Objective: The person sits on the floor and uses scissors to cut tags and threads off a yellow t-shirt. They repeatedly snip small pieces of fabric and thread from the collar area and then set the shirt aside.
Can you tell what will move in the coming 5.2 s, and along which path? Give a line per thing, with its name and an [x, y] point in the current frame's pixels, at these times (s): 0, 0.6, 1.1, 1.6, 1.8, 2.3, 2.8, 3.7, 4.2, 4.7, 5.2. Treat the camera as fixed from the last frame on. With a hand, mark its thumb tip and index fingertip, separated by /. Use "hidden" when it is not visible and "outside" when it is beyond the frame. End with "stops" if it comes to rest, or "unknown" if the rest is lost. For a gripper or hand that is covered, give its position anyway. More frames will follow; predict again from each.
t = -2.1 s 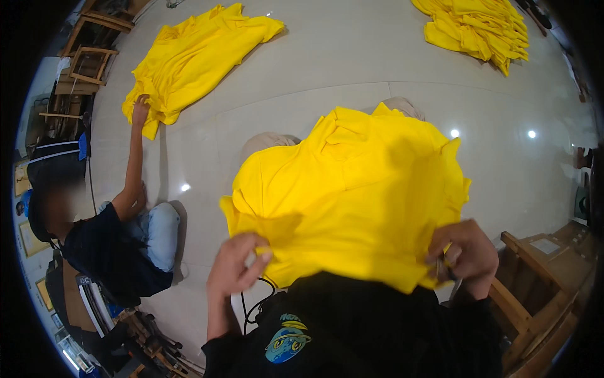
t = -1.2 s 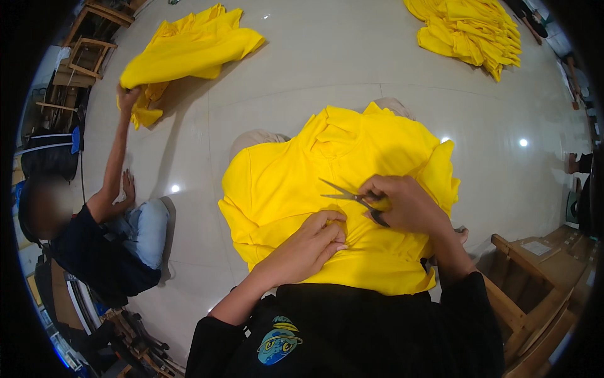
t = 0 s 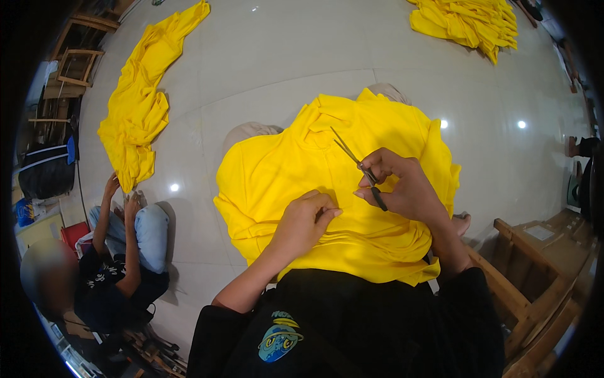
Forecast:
black-handled scissors: [362, 168] [377, 166] [379, 165] [379, 171] [394, 189] [386, 197] [372, 195] [395, 182] [391, 192] [372, 197] [378, 197]
left hand: [339, 213]/[330, 210] [339, 207]/[337, 192] [329, 194]/[329, 193] [329, 188]/[329, 190] [339, 201]/[336, 196] [337, 194]/[334, 197] [336, 191]/[335, 195] [332, 212]/[325, 201] [330, 211]/[325, 206] [322, 203]/[319, 205] [323, 206]/[319, 205]
right hand: [358, 195]/[363, 171] [363, 187]/[372, 164] [364, 188]/[374, 166] [387, 190]/[389, 170] [415, 201]/[408, 182] [411, 200]/[399, 190] [390, 190]/[388, 189] [422, 193]/[411, 181] [414, 200]/[402, 186] [396, 192]/[387, 190] [403, 192]/[395, 190]

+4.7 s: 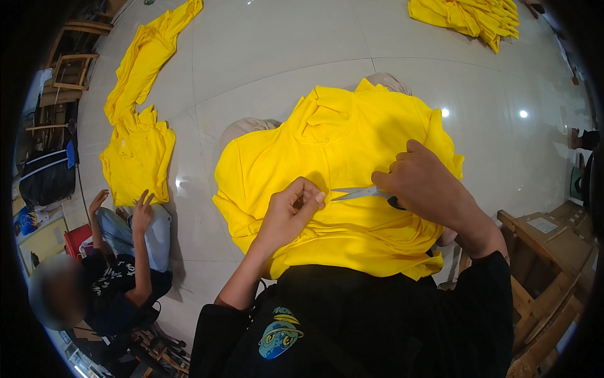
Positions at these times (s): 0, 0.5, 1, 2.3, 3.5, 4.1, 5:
black-handled scissors: [373, 191] [379, 191] [364, 189] [367, 189] [385, 181] [382, 188] [371, 196]
left hand: [322, 198]/[319, 199] [323, 201]/[319, 199] [320, 191]/[316, 196] [298, 174]/[297, 180] [329, 207]/[325, 206] [324, 201]/[322, 202] [296, 184]/[295, 181]
right hand: [398, 185]/[388, 183] [404, 185]/[396, 184] [388, 179]/[382, 182] [395, 184]/[385, 180] [409, 184]/[398, 174] [403, 186]/[396, 181] [390, 191]/[382, 186]

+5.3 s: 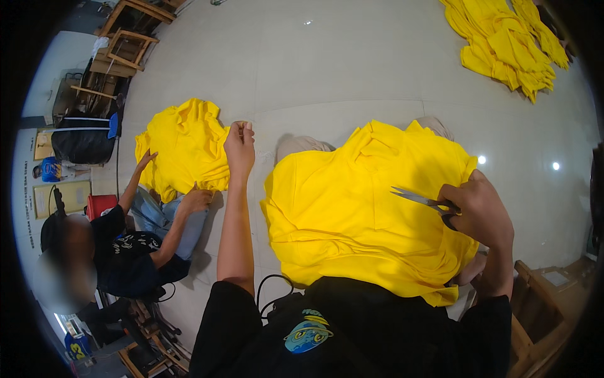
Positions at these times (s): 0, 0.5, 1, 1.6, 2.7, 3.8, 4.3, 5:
black-handled scissors: [429, 202] [434, 197] [422, 195] [415, 201] [437, 175] [419, 157] [411, 145] [401, 147]
yellow collared t-shirt: [372, 210] [372, 210] [381, 215] [376, 212] [351, 207] [375, 207] [377, 206] [380, 204]
left hand: [250, 128]/[250, 129] [272, 141]/[267, 135] [378, 210]/[375, 201] [375, 198]/[371, 194] [252, 151]/[248, 151] [373, 175]/[369, 167] [368, 164]/[365, 165] [375, 168]/[372, 164]
right hand: [446, 215]/[440, 203] [449, 209]/[444, 196] [441, 207]/[437, 194] [432, 212]/[426, 201] [455, 189]/[452, 177] [426, 181]/[430, 159] [411, 170]/[420, 150] [402, 167]/[406, 149]

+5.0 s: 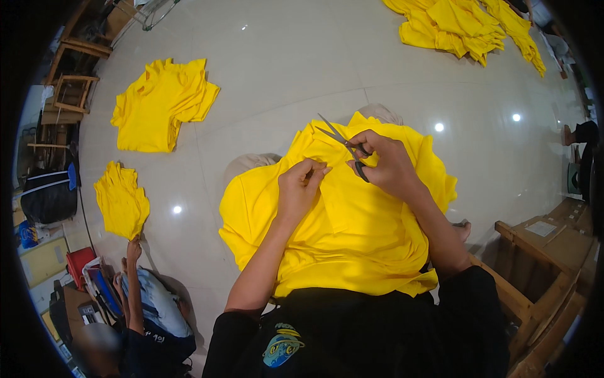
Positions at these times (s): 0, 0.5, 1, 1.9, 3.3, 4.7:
black-handled scissors: [346, 144] [350, 150] [364, 170] [349, 174] [365, 165] [347, 172]
left hand: [325, 169]/[321, 166] [315, 165]/[313, 165] [317, 165]/[314, 164] [315, 162]/[311, 166] [320, 171]/[319, 173] [310, 162]/[305, 167]
right hand: [352, 164]/[352, 145] [361, 167]/[359, 150] [387, 184]/[380, 169] [366, 180]/[369, 178] [379, 179]/[379, 164] [365, 180]/[365, 172]

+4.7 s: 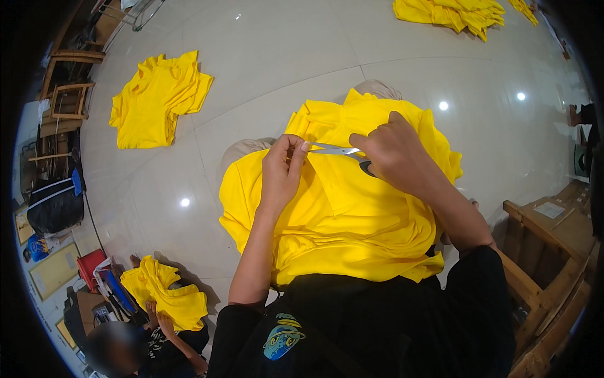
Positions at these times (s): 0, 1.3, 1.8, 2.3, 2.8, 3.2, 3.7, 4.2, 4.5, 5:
black-handled scissors: [344, 151] [335, 156] [334, 161] [387, 123] [347, 127] [332, 128] [319, 138] [348, 124] [373, 118] [353, 137]
yellow collared t-shirt: [340, 191] [340, 192] [341, 192] [333, 191] [346, 187] [357, 191] [356, 194] [361, 194] [353, 190] [351, 194]
left hand: [306, 144]/[302, 148] [312, 149]/[305, 148] [311, 149]/[305, 148] [185, 182]/[187, 187] [323, 156]/[313, 157] [308, 134]/[306, 132] [301, 135]/[298, 125] [317, 144]/[327, 127] [348, 162]/[349, 143] [345, 175]/[330, 143]
right hand: [364, 158]/[363, 150] [349, 157]/[356, 159] [351, 161]/[356, 163] [396, 145]/[399, 125] [348, 149]/[352, 125] [336, 148]/[339, 129] [323, 159]/[328, 134] [338, 147]/[350, 126] [357, 135]/[366, 119] [360, 156]/[365, 131]

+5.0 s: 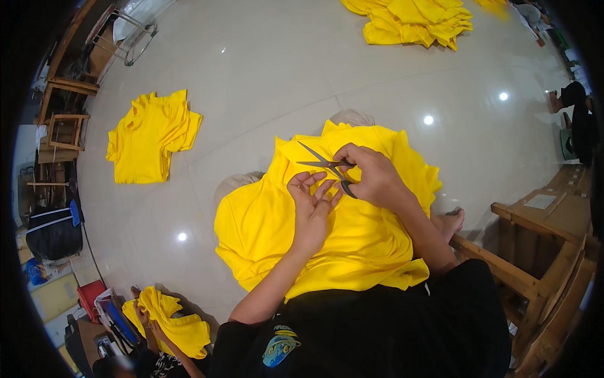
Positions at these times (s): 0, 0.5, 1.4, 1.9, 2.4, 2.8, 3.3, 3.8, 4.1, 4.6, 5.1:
black-handled scissors: [330, 165] [360, 147] [372, 154] [360, 155] [282, 215] [312, 196] [335, 194] [340, 199] [329, 204] [328, 207] [329, 209]
yellow collared t-shirt: [333, 217] [334, 219] [324, 213] [326, 213] [328, 224] [327, 218] [324, 219] stops
left hand: [327, 201]/[310, 173] [344, 197]/[336, 188] [303, 193]/[308, 186] [318, 218]/[315, 210] [318, 220]/[314, 211] [320, 219]/[315, 212] [311, 215]/[306, 213] [308, 209]/[302, 205] [307, 209]/[303, 205] [307, 209]/[303, 206] [295, 206]/[292, 200]
right hand: [339, 182]/[341, 158] [352, 166]/[357, 151] [369, 172]/[375, 156] [367, 172]/[368, 155] [303, 205]/[286, 195] [337, 199]/[324, 187] [353, 186]/[347, 183] [362, 188]/[357, 190] [348, 193]/[349, 197] stops

